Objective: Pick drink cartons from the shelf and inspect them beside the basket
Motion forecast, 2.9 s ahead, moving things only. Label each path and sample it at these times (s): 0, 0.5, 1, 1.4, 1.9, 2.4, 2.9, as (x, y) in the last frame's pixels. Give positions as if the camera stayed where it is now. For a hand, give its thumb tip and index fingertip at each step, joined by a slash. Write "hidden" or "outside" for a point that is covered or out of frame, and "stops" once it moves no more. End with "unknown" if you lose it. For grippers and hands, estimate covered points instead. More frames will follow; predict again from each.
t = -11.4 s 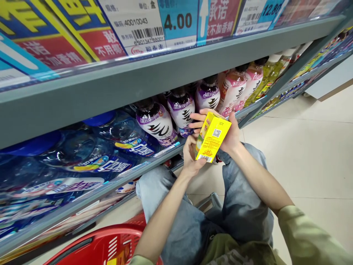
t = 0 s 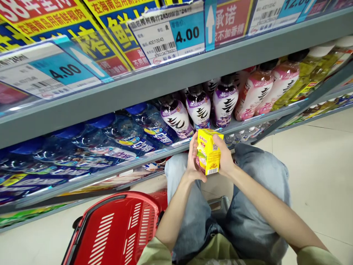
yellow drink carton: (208, 152) (215, 150) (218, 148) (219, 143) (215, 142) (214, 142) (212, 145)
left hand: (205, 182)/(202, 138) (222, 177)/(205, 136) (229, 178)/(212, 140) (221, 163)/(206, 149) (212, 161)/(203, 142) (202, 154)/(202, 142) (199, 150)/(215, 152)
right hand: (210, 134)/(199, 136) (214, 135)/(207, 137) (219, 135)/(214, 135) (225, 131)/(218, 131) (230, 128)/(226, 132) (230, 128)/(221, 131) (221, 132)/(218, 123)

